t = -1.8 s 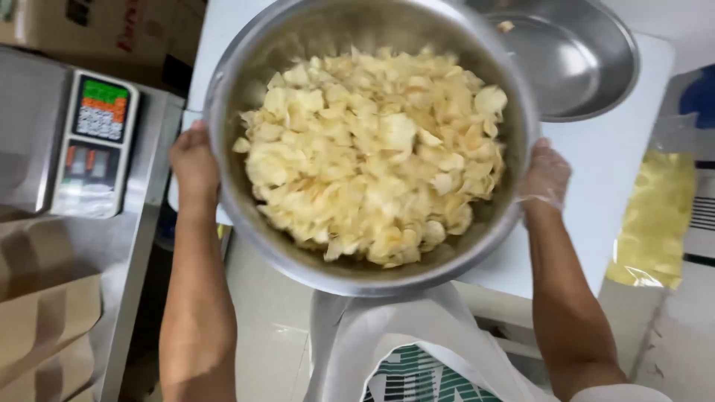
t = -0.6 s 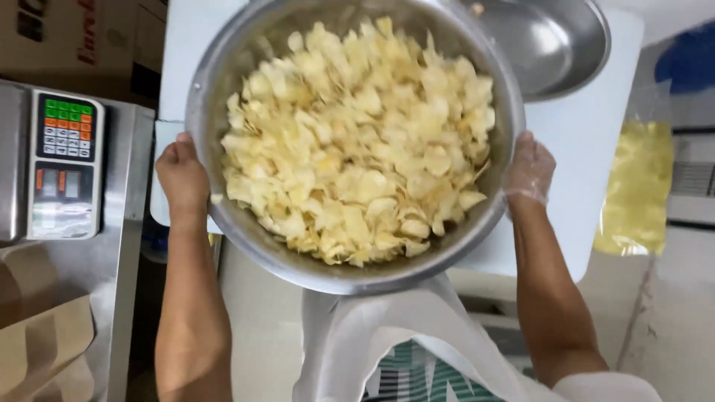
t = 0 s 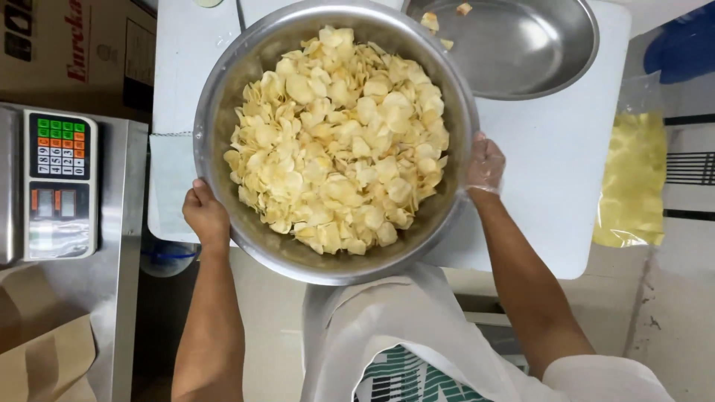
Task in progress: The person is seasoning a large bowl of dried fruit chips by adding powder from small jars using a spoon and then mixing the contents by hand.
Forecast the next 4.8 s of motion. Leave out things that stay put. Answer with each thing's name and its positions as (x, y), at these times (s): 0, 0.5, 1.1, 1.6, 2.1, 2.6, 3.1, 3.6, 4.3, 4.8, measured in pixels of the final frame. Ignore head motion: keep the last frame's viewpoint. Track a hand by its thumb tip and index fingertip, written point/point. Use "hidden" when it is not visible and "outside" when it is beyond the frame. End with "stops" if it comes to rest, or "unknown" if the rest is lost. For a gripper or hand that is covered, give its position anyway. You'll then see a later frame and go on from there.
left hand: (196, 184)/(212, 193) (209, 202)/(217, 199) (198, 188)/(206, 183) (225, 287)/(229, 275) (275, 290)/(277, 279) (263, 314)/(261, 316) (264, 318)/(263, 316) outside outside outside
right hand: (482, 139)/(470, 155) (425, 144)/(436, 133) (290, 200)/(283, 165) (366, 174)/(379, 151) (355, 233)/(360, 238) (408, 350)/(418, 336) outside outside outside outside

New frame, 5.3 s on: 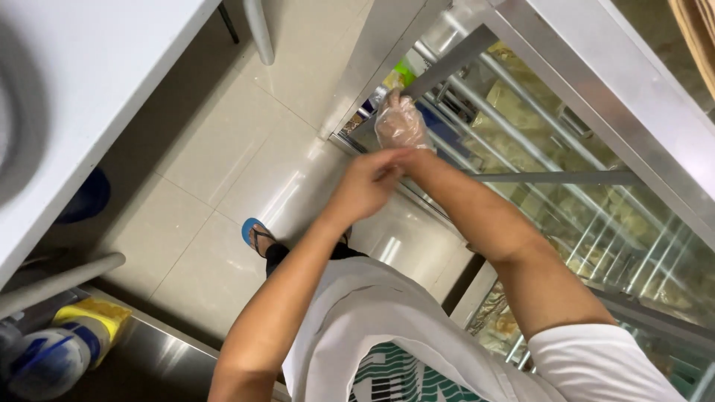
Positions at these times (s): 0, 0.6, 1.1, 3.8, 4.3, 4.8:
sliding glass cabinet door: (492, 134) (492, 171) stops
left hand: (400, 171)/(418, 153) (228, 320)/(222, 312) (205, 354)/(208, 358) (25, 149)/(43, 158) (124, 176)/(136, 175) (156, 176)/(166, 174)
right hand: (382, 118)/(387, 97) (426, 97)/(432, 105) (442, 104)/(440, 101) unknown

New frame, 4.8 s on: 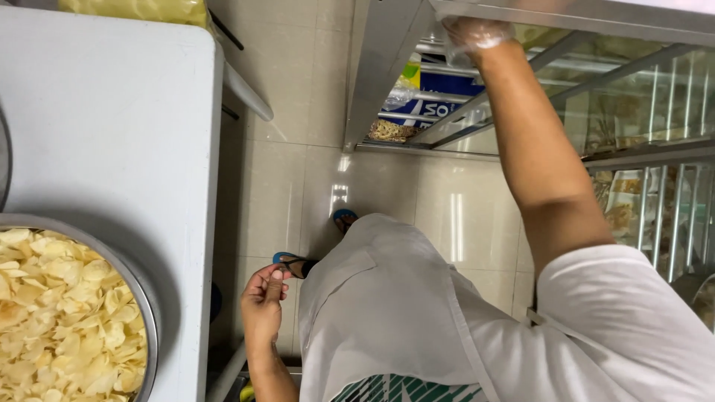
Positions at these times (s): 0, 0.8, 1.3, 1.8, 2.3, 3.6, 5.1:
large steel bowl of chips: (39, 329) (39, 329) (39, 329) (39, 329) (64, 333) (50, 331) (50, 331)
clear plastic cups: (460, 36) (471, 45) (276, 212) (72, 274) outside outside outside
left hand: (278, 273)/(281, 266) (285, 278)/(288, 270) (272, 243)/(266, 228) (106, 295)/(85, 295) (61, 385)/(76, 377) (213, 347)/(236, 342) outside
right hand: outside (474, 59)/(484, 70) (304, 223)/(303, 217) (141, 272)/(130, 266) outside (27, 289)/(9, 293) outside

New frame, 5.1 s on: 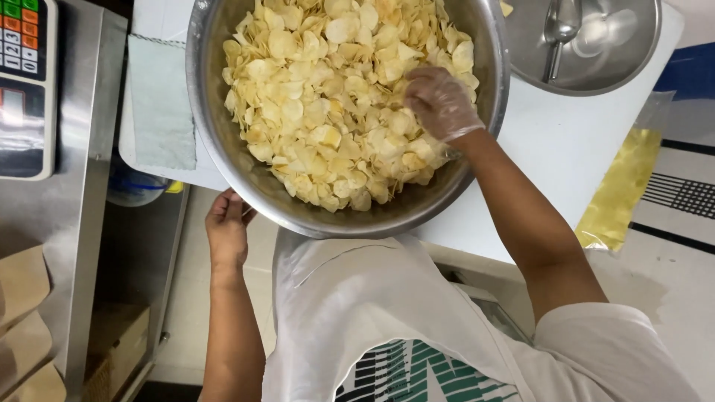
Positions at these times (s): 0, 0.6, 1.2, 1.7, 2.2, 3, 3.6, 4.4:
large steel bowl of chips: (347, 84) (347, 84) (347, 84) (347, 84) (351, 81) (370, 59) (361, 96) (355, 48)
browned yellow chip: hidden hidden hidden (431, 1) outside stops
left hand: (237, 195)/(245, 188) (241, 193)/(236, 183) (240, 194)/(237, 189) (242, 196)/(237, 184) (197, 151)/(214, 151) (108, 209)/(136, 231) (147, 137)/(167, 149) (122, 152)/(147, 170)
right hand: (405, 98)/(406, 103) (531, 20)/(533, 13) (437, 23)/(430, 24) outside (496, 50)/(492, 63) (648, 120)/(606, 127) (535, 114)/(541, 106) (584, 115)/(562, 128)

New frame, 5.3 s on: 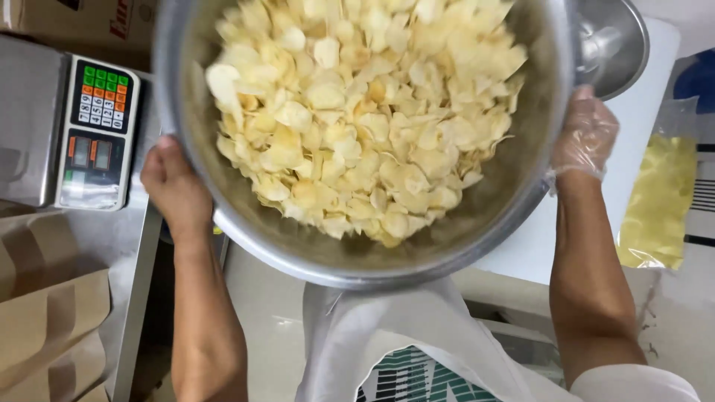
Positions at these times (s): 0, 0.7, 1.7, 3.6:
large steel bowl of chips: (366, 100) (372, 118) (363, 120) (363, 120)
left hand: (167, 142)/(189, 155) (231, 140)/(244, 154) (297, 275)/(301, 273) (276, 294)/(277, 291)
right hand: (578, 93)/(563, 107) (509, 122)/(499, 140) (358, 93)/(348, 75) (367, 92)/(363, 93)

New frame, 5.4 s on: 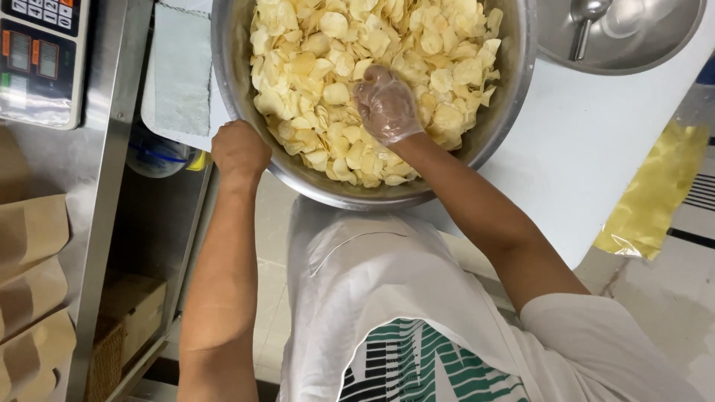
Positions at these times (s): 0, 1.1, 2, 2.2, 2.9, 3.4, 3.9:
left hand: (251, 148)/(247, 140) (244, 146)/(230, 127) (252, 138)/(238, 131) (246, 130)/(235, 136) (242, 133)/(242, 132) stops
right hand: (379, 74)/(369, 74) (308, 124)/(325, 133) (489, 57)/(485, 51) (528, 31)/(539, 13) (518, 38)/(509, 29) outside (376, 112)/(368, 91)

